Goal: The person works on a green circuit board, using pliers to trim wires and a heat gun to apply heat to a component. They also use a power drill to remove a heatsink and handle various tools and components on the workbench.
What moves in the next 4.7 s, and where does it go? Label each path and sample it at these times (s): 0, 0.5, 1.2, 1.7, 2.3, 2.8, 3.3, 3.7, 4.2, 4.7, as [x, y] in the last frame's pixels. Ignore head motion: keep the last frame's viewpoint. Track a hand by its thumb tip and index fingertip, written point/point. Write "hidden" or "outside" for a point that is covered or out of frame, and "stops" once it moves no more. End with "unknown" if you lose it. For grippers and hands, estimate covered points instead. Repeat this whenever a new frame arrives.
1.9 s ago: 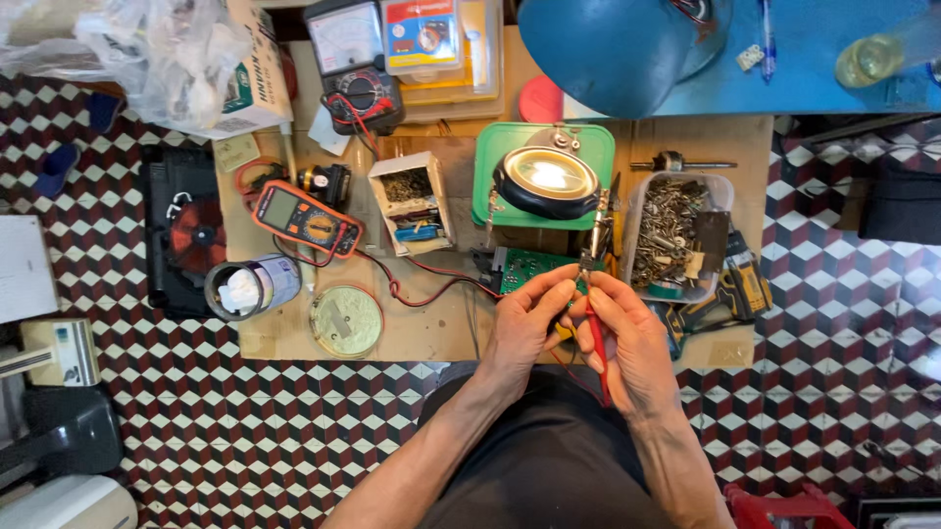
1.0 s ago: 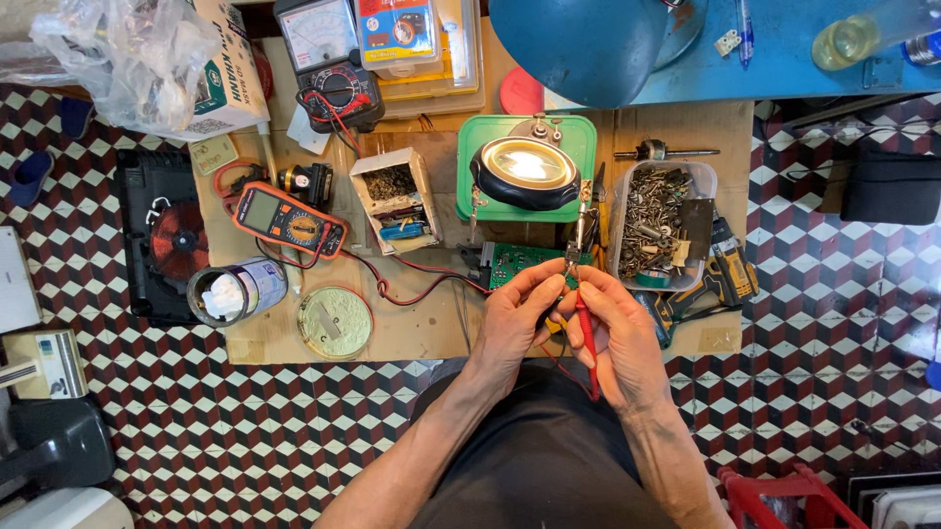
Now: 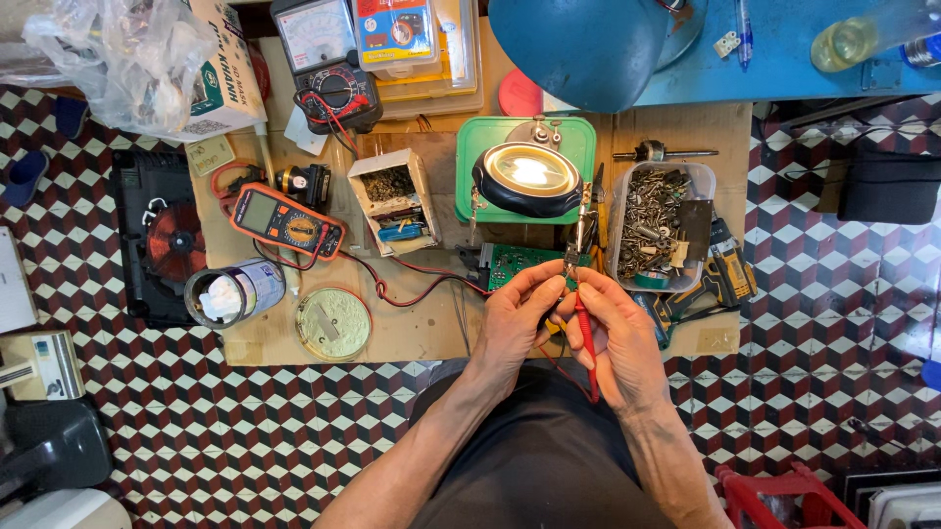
red multimeter probe: [587, 332] [589, 333] [590, 334] [591, 333] [598, 359] [553, 381] [535, 340] [528, 293] [520, 364] [517, 367]
black multimeter probe: [545, 314] [550, 315] [550, 315] [551, 315] [531, 341] [551, 376] [581, 363] [600, 345] [584, 340] [582, 334]
left hand: [555, 282]/[566, 267] [559, 284]/[569, 269] [560, 284]/[570, 271] [559, 281]/[571, 268] [539, 300]/[555, 302] [553, 336]/[569, 337] [530, 308]/[552, 295] [536, 300]/[540, 260] [540, 275]/[557, 274] [545, 271]/[563, 261]
right hand: [593, 289]/[571, 273] [597, 289]/[574, 273] [598, 290]/[574, 275] [598, 287]/[574, 273] [600, 308]/[582, 295] [585, 330]/[562, 315] [578, 352]/[576, 308] [615, 305]/[590, 283] [594, 293]/[575, 267] [589, 290]/[568, 270]

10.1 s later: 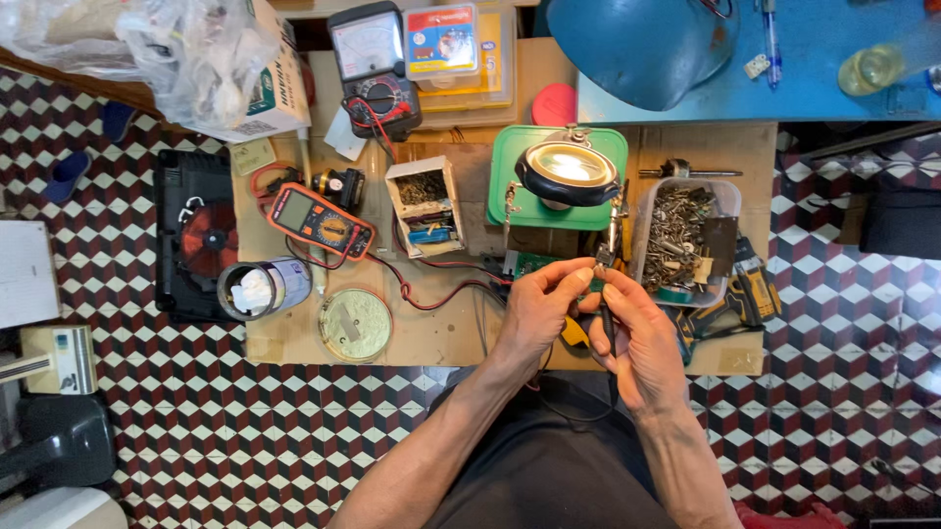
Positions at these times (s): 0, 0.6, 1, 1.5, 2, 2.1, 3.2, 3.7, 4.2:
red multimeter probe: hidden [547, 381] [586, 343] [648, 306] [650, 344] [647, 343] [610, 341] stops
black multimeter probe: [607, 326] [602, 355] [601, 363] [611, 390] [570, 300] [575, 300] [567, 317] stops
left hand: [583, 274]/[592, 266] [570, 294]/[580, 290] [591, 295]/[612, 289] [625, 346]/[615, 314] [582, 311]/[589, 283] [577, 307]/[588, 285] [584, 280]/[594, 268] stops
right hand: [620, 292]/[599, 276] [615, 318]/[595, 307] [620, 336]/[599, 322] [637, 323]/[630, 309] [665, 303]/[662, 297] [661, 302]/[649, 286] [621, 294]/[601, 273] stops

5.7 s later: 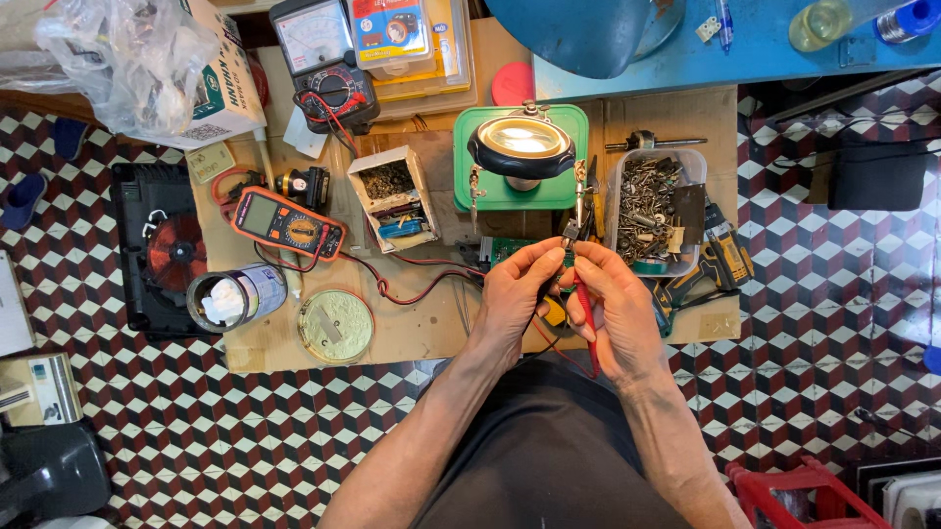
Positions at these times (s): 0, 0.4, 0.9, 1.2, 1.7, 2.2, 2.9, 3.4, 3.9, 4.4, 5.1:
black multimeter probe: [543, 292] [542, 292] [542, 291] [541, 290] [541, 290] [542, 290] [541, 291] [542, 292] [551, 288] [549, 291] [529, 312]
left hand: [555, 253]/[565, 245] [554, 255]/[565, 248] [555, 254]/[566, 248] [554, 252]/[567, 247] [556, 251]/[569, 247] [555, 253]/[567, 248] [555, 252]/[569, 247] [556, 253]/[569, 248] [558, 255]/[569, 249] [558, 257]/[571, 252] [543, 269]/[559, 263]

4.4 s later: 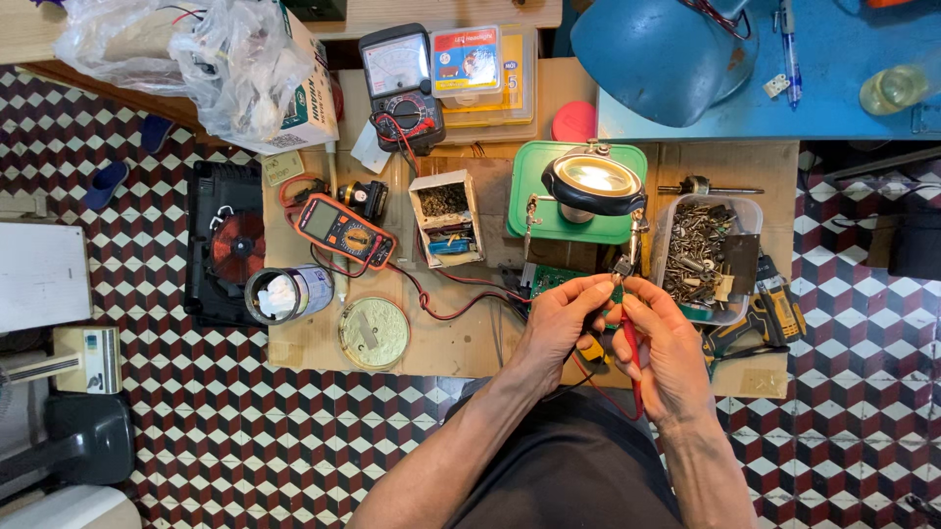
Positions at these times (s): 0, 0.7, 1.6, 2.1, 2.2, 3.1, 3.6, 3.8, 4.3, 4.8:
red multimeter probe: [631, 347] [633, 356] [638, 340] [639, 339] [640, 340] [584, 349] [532, 353] stops
black multimeter probe: [593, 317] [569, 337] [592, 313] [593, 312] [593, 313] [537, 308] [477, 299] stops
helping-hands magnifier stand: [591, 191] [591, 191] [591, 191] [591, 191] [591, 191] [591, 191] [591, 191] [589, 186] [606, 172] [594, 173]
left hand: [604, 286]/[616, 284] [587, 297]/[602, 294] [606, 276]/[617, 268] [609, 275]/[619, 269] [609, 276]/[619, 270] [521, 286]/[519, 281] [619, 244]/[632, 246] [623, 242]/[633, 246] [601, 269]/[604, 272] [500, 305]/[510, 304]
right hand: [636, 300]/[623, 283] [641, 307]/[625, 296] [645, 289]/[632, 269] [643, 287]/[632, 264] [641, 287]/[631, 265] [579, 315]/[572, 306] [654, 221]/[633, 229] [641, 214]/[625, 225] [653, 204]/[636, 212] [585, 133]/[588, 117]

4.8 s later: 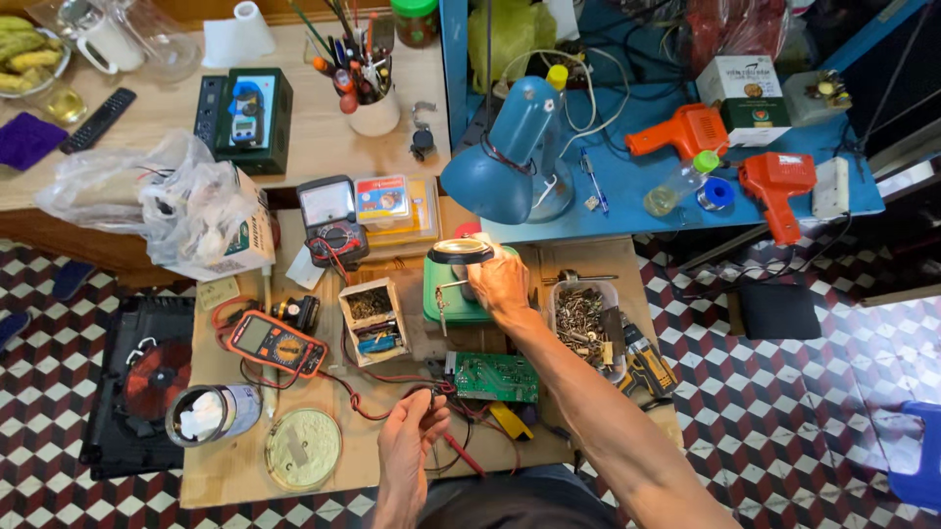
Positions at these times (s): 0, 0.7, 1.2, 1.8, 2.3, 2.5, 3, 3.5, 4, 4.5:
helping-hands magnifier stand: [468, 267] [655, 150] outside [632, 208] [651, 216] [659, 207] [653, 181] [626, 179] stops
small black transistor: hidden hidden hidden hidden hidden hidden hidden [390, 359] [381, 393] hidden
green circuit board: [494, 376] [494, 376] [494, 376] [494, 376] [494, 376] [494, 376] [494, 376] [494, 376] [471, 375] [460, 381]
left hand: [418, 396]/[428, 396] [471, 364]/[474, 365] [459, 365]/[462, 364] [463, 356]/[468, 358] [470, 355]/[474, 358] [473, 360]/[478, 362] [472, 360]/[476, 363] [380, 365]/[386, 358] [371, 386]/[377, 382] [446, 272]/[447, 270]
right hand: [467, 248]/[469, 238] [623, 144]/[616, 153] outside [619, 201]/[624, 212] [640, 205]/[646, 216] [644, 199]/[649, 208] [642, 175]/[648, 182] [601, 274]/[598, 282] [481, 406]/[476, 349] [484, 416]/[483, 356]

